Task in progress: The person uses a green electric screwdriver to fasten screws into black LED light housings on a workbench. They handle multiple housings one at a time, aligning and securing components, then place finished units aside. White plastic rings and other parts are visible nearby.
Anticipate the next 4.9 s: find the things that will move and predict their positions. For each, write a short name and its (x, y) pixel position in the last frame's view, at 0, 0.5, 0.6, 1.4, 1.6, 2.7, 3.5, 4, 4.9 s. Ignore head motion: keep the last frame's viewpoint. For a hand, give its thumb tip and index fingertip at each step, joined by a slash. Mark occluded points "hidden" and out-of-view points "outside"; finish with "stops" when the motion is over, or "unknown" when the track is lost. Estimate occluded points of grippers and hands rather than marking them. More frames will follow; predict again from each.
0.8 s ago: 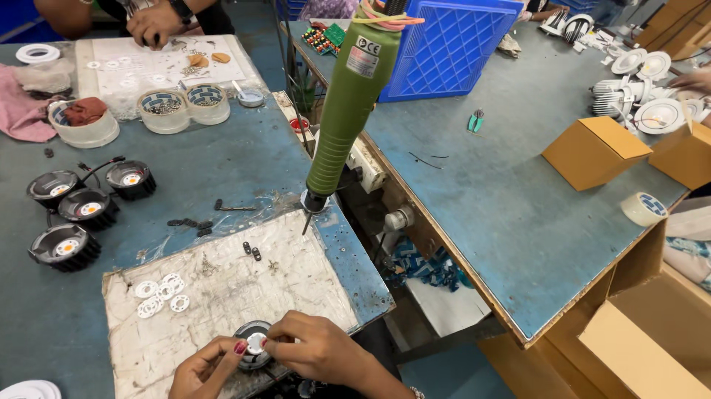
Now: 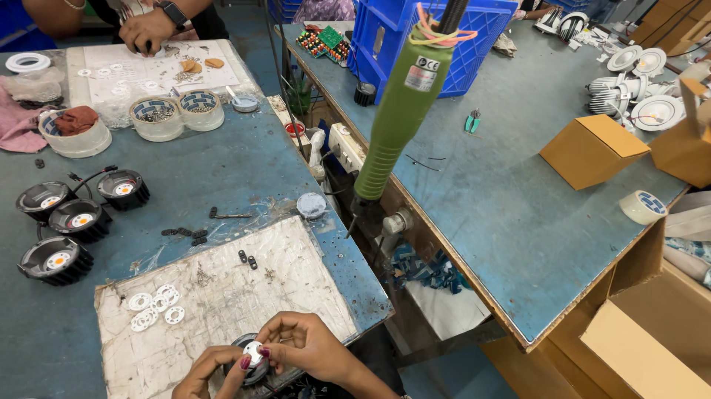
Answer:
left hand: (244, 361)/(245, 357) (245, 361)/(244, 355) (246, 362)/(245, 356) (247, 362)/(247, 355) (246, 366)/(245, 357) (243, 367)/(243, 357) (256, 359)/(258, 350) (253, 357)/(256, 348) (252, 364)/(257, 357)
right hand: (267, 348)/(261, 341) (265, 351)/(260, 342) (265, 350)/(261, 343) (263, 355)/(262, 347) (262, 356)/(259, 348) (267, 355)/(255, 342) (330, 261)/(327, 257) (329, 212)/(327, 208) (333, 209)/(333, 207)

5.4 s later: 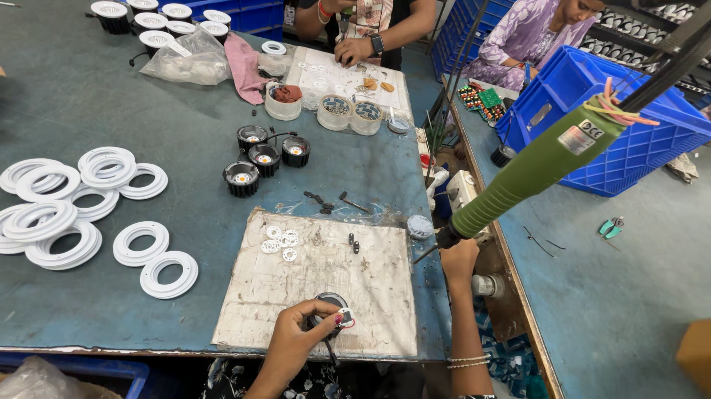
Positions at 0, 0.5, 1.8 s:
right hand: (440, 238)/(444, 231) (443, 237)/(444, 237) (387, 334)/(387, 321)

